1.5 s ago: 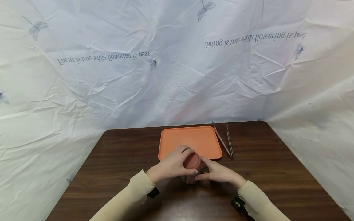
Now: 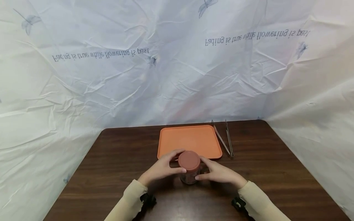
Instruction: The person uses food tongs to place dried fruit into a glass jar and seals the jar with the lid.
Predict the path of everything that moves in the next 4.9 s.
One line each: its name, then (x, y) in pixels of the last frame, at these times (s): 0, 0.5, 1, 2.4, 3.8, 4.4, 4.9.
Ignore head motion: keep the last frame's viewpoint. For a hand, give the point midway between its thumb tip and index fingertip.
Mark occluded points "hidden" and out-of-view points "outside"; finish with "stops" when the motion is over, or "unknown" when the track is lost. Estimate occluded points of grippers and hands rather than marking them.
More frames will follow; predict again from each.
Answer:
reddish-brown jar lid: (189, 161) (188, 165) (189, 164) (190, 168) (193, 176) (191, 173) (191, 172)
glass jar with dried fruit: (189, 177) (188, 179) (189, 180) (190, 183) (193, 192) (191, 188) (191, 187)
left hand: (188, 161) (192, 165) (193, 166) (193, 171) (195, 177) stops
right hand: (195, 167) (192, 171) (193, 171) (195, 172) (197, 179) (193, 178) (193, 179)

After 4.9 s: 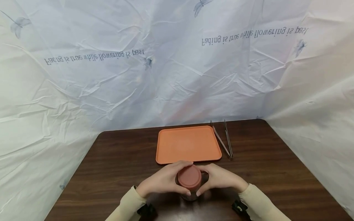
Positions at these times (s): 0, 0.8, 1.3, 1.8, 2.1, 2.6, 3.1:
reddish-brown jar lid: (189, 176) (190, 176) (191, 170) (192, 167) stops
glass jar with dried fruit: (190, 192) (190, 193) (191, 186) (191, 184) stops
left hand: (193, 179) (193, 179) (193, 172) (192, 168) (192, 168) (191, 168) (187, 164)
right hand: (192, 183) (193, 183) (195, 177) (195, 174) (195, 173) (195, 173) (202, 166)

